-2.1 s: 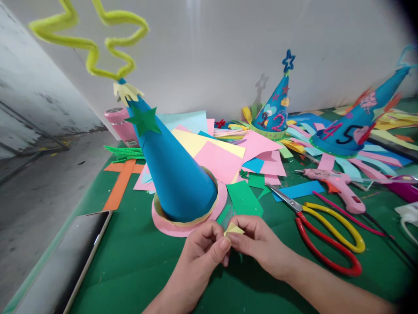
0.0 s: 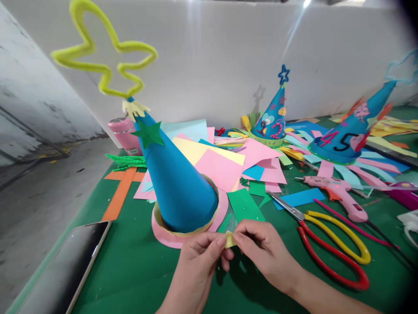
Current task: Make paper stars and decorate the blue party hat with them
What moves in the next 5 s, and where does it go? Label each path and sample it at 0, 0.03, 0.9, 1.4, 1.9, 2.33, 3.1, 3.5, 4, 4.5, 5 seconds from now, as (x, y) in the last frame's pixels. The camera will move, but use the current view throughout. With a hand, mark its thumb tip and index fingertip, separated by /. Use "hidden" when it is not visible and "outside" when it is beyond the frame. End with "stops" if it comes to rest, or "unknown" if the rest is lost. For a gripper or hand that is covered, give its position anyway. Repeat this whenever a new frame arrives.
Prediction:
left hand: (228, 235)/(233, 245) (229, 235)/(233, 245) (233, 246)/(236, 250) (233, 243)/(235, 258) (232, 242)/(233, 258) (231, 242)/(233, 259) (229, 242)/(231, 258) (228, 240)/(229, 256) (227, 237)/(235, 254) (231, 242)/(231, 258) (225, 238)/(231, 263)
right hand: (234, 234)/(237, 254) (234, 234)/(238, 254) (238, 233)/(244, 254) (239, 235)/(246, 255) (239, 234)/(249, 256) (237, 232)/(247, 253) (237, 234)/(247, 255) (233, 236)/(230, 243) (233, 232)/(234, 245) (231, 235)/(233, 250) (232, 235)/(235, 251)

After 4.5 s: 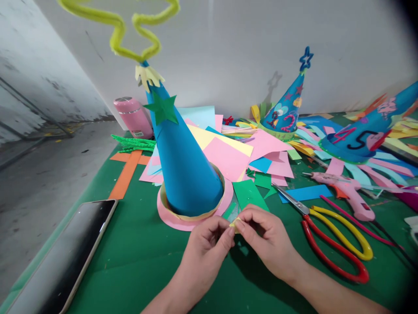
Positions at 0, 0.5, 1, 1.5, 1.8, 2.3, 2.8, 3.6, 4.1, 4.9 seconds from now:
right hand: (237, 221)/(238, 236) (238, 222)/(240, 236) (245, 214)/(241, 231) (240, 217)/(245, 233) (239, 216)/(245, 233) (242, 218)/(246, 233) (242, 220)/(246, 235) (237, 224)/(239, 235) (239, 221)/(240, 234) (237, 223)/(243, 237)

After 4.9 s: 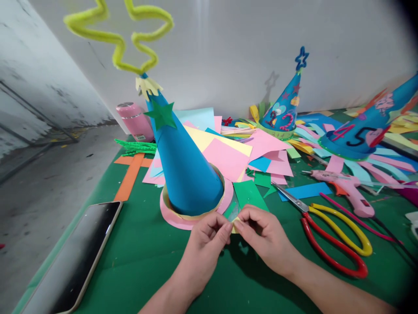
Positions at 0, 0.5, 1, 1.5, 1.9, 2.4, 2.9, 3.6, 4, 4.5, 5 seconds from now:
small folded yellow paper: (234, 225) (235, 224) (233, 223) (228, 221) (230, 221) (230, 217) (230, 221) (227, 222) (228, 219) (229, 218) (224, 216)
left hand: (233, 222)/(229, 237) (234, 224)/(231, 238) (231, 224)/(226, 237) (225, 219)/(222, 238) (228, 220)/(223, 237) (226, 220)/(223, 232) (229, 221)/(228, 234) (229, 219)/(223, 237) (221, 214)/(226, 238) (227, 220)/(228, 236) (229, 218)/(224, 227)
right hand: (236, 222)/(242, 235) (237, 220)/(243, 234) (234, 219)/(241, 231) (231, 216)/(234, 229) (231, 218)/(236, 227) (237, 208)/(232, 222) (233, 214)/(236, 225) (229, 216)/(232, 228) (231, 213)/(236, 227) (236, 210)/(241, 227) (232, 215)/(232, 228)

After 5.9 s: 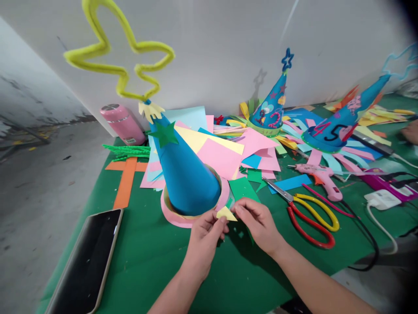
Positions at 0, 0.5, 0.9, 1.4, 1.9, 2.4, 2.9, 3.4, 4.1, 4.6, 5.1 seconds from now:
left hand: (226, 217)/(227, 224) (227, 218)/(225, 226) (228, 218)/(227, 225) (225, 216)/(227, 223) (223, 214)/(225, 219) (225, 216)/(225, 225) (226, 219)/(228, 230) (228, 220)/(231, 232) (229, 221)/(229, 230) (231, 222)/(234, 227) (231, 223)/(237, 229)
right hand: (237, 208)/(235, 216) (238, 223)/(231, 221) (239, 222)/(231, 223) (234, 214)/(237, 224) (233, 212)/(236, 225) (239, 226)/(230, 225) (238, 229)/(230, 231) (238, 229)/(235, 226) (239, 228)/(233, 229) (235, 220)/(238, 224) (236, 218)/(242, 224)

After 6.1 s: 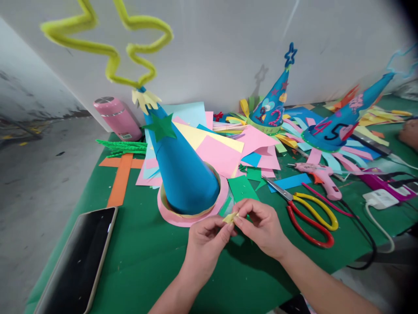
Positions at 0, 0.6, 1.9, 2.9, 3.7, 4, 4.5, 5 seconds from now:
left hand: (235, 225)/(236, 233) (232, 224)/(233, 232) (230, 219)/(235, 224) (233, 223)/(237, 227) (233, 224)/(232, 228) (231, 222)/(231, 227) (236, 222)/(235, 225) (232, 221)/(231, 223)
right hand: (236, 219)/(241, 225) (233, 218)/(238, 218) (232, 211)/(236, 221) (233, 213)/(239, 225) (232, 214)/(236, 229) (232, 213)/(233, 223) (234, 209)/(241, 221) (236, 210)/(239, 226)

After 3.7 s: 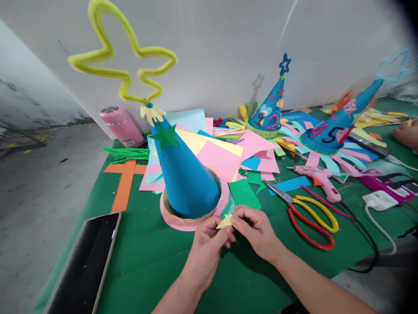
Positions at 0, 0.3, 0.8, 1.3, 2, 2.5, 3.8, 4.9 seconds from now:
small folded yellow paper: (225, 222) (225, 221) (230, 215) (227, 219) (231, 220) (227, 219) (231, 213) (234, 211)
left hand: (234, 227)/(233, 231) (233, 225)/(232, 230) (237, 226)/(236, 229) (234, 225)/(232, 226) (235, 227)/(237, 231) (233, 226)/(234, 230) (237, 218)/(238, 222) (233, 212)/(239, 221)
right hand: (234, 218)/(237, 232) (233, 217)/(234, 227) (235, 212)/(242, 225) (237, 213)/(240, 229) (237, 216)/(244, 228) (242, 213)/(239, 210) (236, 212)/(243, 222) (236, 208)/(241, 219)

